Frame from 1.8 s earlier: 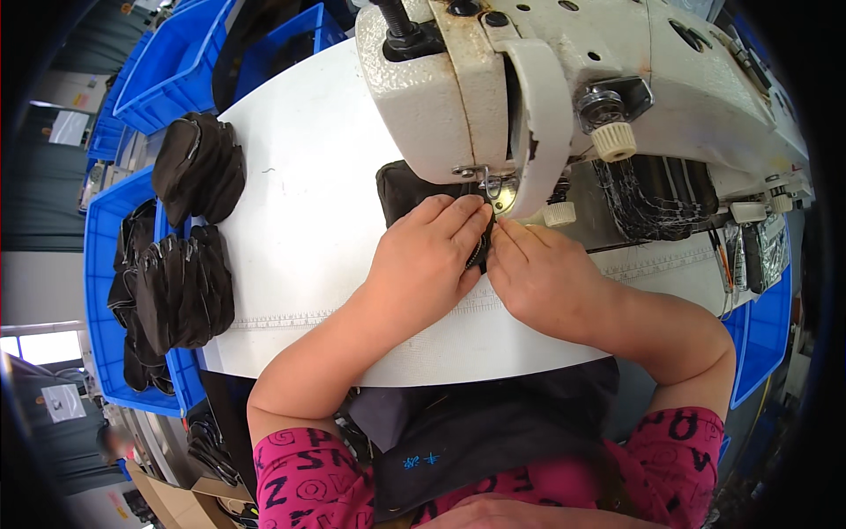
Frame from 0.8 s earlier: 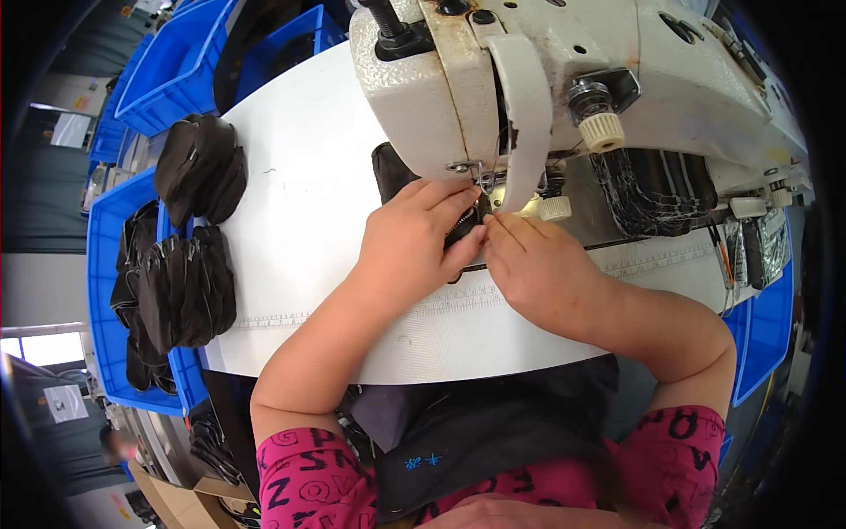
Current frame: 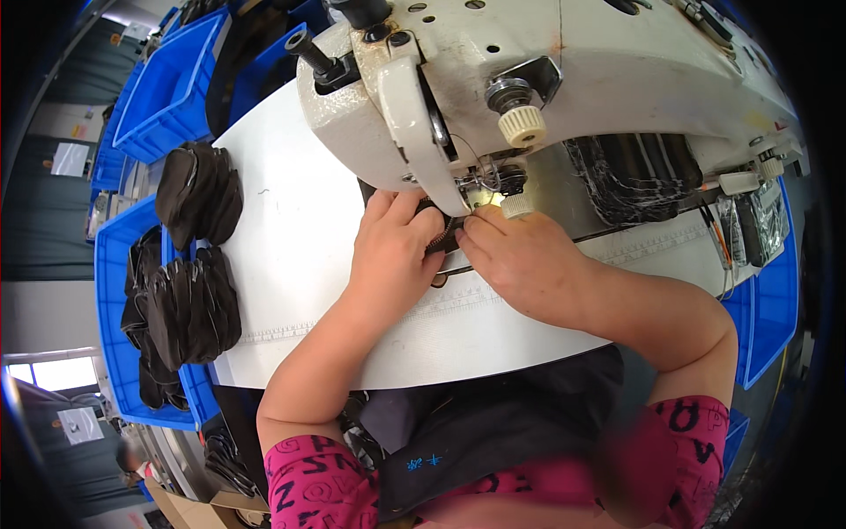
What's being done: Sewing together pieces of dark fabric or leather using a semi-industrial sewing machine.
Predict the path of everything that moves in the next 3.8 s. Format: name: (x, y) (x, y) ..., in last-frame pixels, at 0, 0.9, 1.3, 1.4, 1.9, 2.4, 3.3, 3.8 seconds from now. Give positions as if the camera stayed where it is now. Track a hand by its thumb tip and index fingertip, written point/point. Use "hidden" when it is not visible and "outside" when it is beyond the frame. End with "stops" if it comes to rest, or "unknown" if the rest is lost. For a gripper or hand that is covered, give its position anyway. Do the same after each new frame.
black zippered fabric pouch: (410, 212) (420, 223) (413, 219) (413, 219) (403, 210) (401, 202) (397, 198) (393, 201)
left hand: (431, 252)/(439, 230) (438, 236)/(451, 215) (448, 236)/(456, 222) (448, 239)/(457, 224) (447, 252)/(465, 226) (447, 243)/(458, 213) (437, 240)/(458, 214) (451, 233)/(463, 200)
right hand: (492, 263)/(472, 238) (493, 278)/(483, 259) (494, 281)/(471, 251) (492, 280)/(473, 254) (494, 281)/(475, 259) (488, 269)/(474, 249) (482, 274)/(463, 250) (492, 259)/(470, 236)

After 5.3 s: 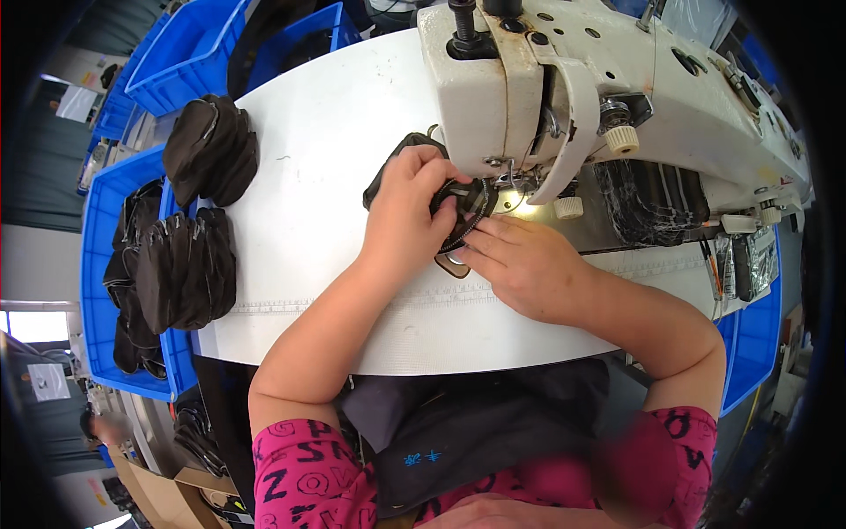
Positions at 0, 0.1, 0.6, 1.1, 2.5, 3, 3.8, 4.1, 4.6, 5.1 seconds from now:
black zippered fabric pouch: (430, 193) (428, 195) (430, 220) (427, 228) (425, 208) (428, 210) (432, 214) (431, 214) (428, 208) (430, 200)
left hand: (442, 190)/(452, 180) (442, 208)/(460, 198) (454, 254)/(475, 217) (451, 231)/(463, 205) (470, 231)/(484, 215) (468, 249)/(475, 240) (479, 248)/(485, 231) (475, 239)/(488, 227) (473, 227)/(487, 214) (441, 219)/(471, 204)
right hand: (491, 274)/(466, 250) (492, 275)/(468, 252) (490, 284)/(476, 267) (480, 289)/(468, 273) (504, 279)/(497, 264) (504, 286)/(496, 265) (515, 281)/(509, 263) (515, 276)/(507, 257) (516, 268)/(509, 247) (507, 276)/(493, 255)

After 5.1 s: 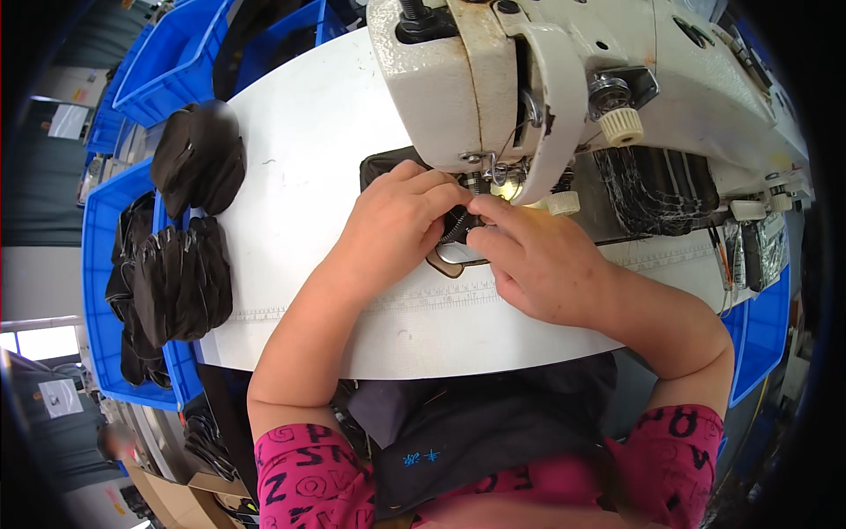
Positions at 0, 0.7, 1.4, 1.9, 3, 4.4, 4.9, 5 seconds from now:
left hand: (434, 215)/(464, 198) (427, 210)/(441, 200) (457, 243)/(479, 221) (449, 231)/(461, 208) (446, 220)/(448, 204) (467, 234)/(485, 215) (469, 227)/(484, 206) (471, 221)/(483, 201)
right hand: (507, 272)/(490, 251) (498, 264)/(488, 245) (499, 270)/(485, 254) (515, 231)/(499, 213) (512, 245)/(488, 221) (513, 260)/(499, 245) (517, 250)/(498, 230) (516, 242)/(492, 223)

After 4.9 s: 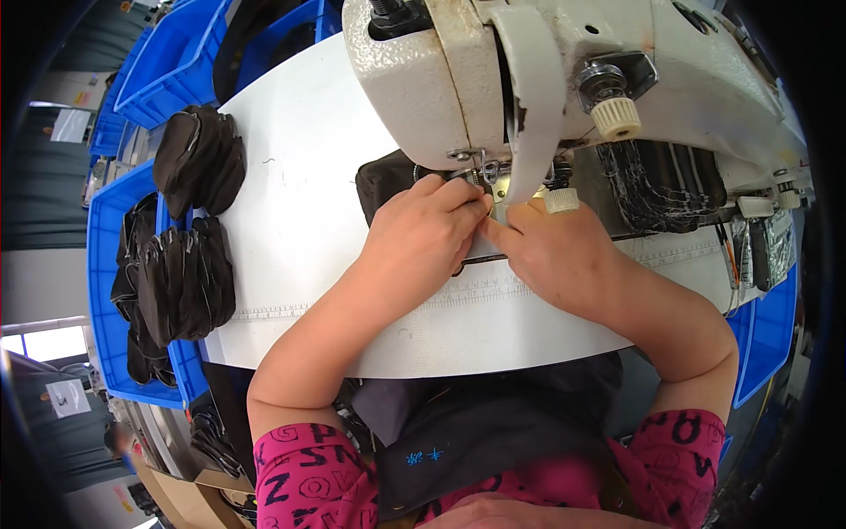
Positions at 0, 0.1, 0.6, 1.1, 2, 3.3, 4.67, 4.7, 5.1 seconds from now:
black zippered fabric pouch: (410, 198) (408, 198) (405, 202) (407, 206) (434, 211) (406, 206) stops
left hand: (469, 225)/(484, 204) (470, 218)/(483, 198) (464, 216)/(477, 195) (462, 209)/(470, 190) (456, 212)/(456, 192) (465, 219)/(474, 206) (464, 207)/(472, 193) (464, 209)/(471, 194) (466, 218)/(479, 199)

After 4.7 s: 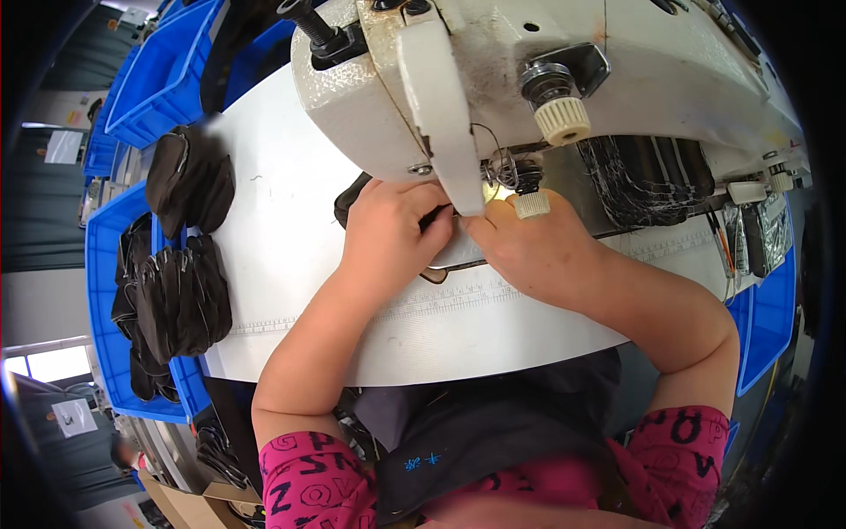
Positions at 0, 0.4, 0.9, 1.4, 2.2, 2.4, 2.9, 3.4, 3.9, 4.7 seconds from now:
black zippered fabric pouch: (389, 214) (388, 214) (394, 220) (392, 218) (395, 222) (398, 227) (415, 234) (417, 235) stops
left hand: (446, 215)/(453, 199) (449, 223)/(461, 204) (459, 220)/(464, 204) (454, 217)/(458, 202) (459, 216)/(459, 201) (453, 213)/(458, 196) (442, 201)/(444, 191) (448, 200)/(444, 194) (417, 186)/(391, 163) (409, 182)/(397, 174)
right hand: (500, 242)/(483, 223) (503, 241)/(495, 233) (506, 240)/(492, 222) (508, 229)/(490, 213) (509, 227)/(493, 211) (514, 225)/(503, 215) (489, 229)/(480, 212) (478, 242)/(468, 237) (490, 268)/(489, 264) (495, 267)/(491, 260)

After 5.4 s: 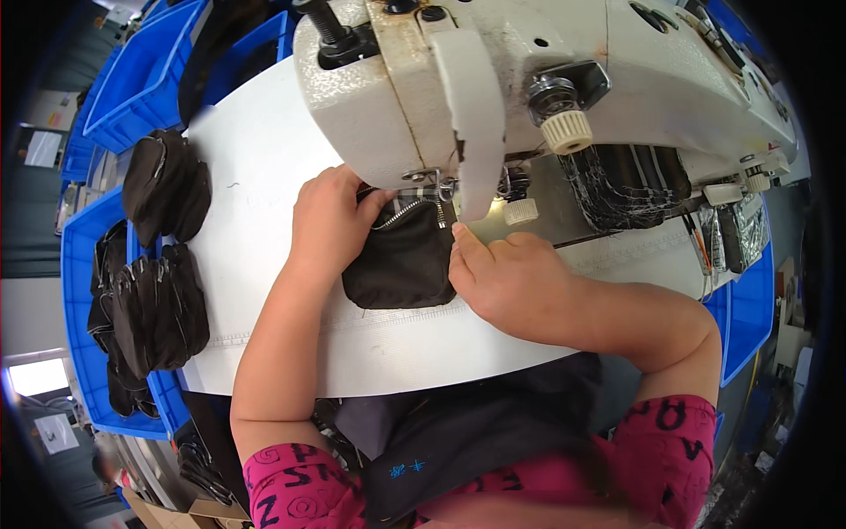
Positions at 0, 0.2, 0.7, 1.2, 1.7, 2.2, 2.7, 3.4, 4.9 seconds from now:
black zippered fabric pouch: (399, 251) (401, 241) (395, 230) (395, 230) (389, 214) (387, 208) (380, 214) (325, 380) (203, 501)
left hand: (386, 194)/(377, 185) (378, 186)/(369, 174) (441, 249)/(445, 222) (445, 254)/(450, 225) (442, 228)/(446, 198) (440, 222)/(443, 196) (436, 219)/(437, 195) (375, 385)/(374, 363) (222, 456)/(215, 439)
right hand: (486, 277)/(469, 252) (485, 261)/(468, 239) (484, 256)/(479, 241) (493, 264)/(485, 252) (490, 251)/(468, 226) (491, 247)/(474, 223) (477, 226)/(476, 222) (464, 212)/(447, 200) (479, 209)/(470, 196)

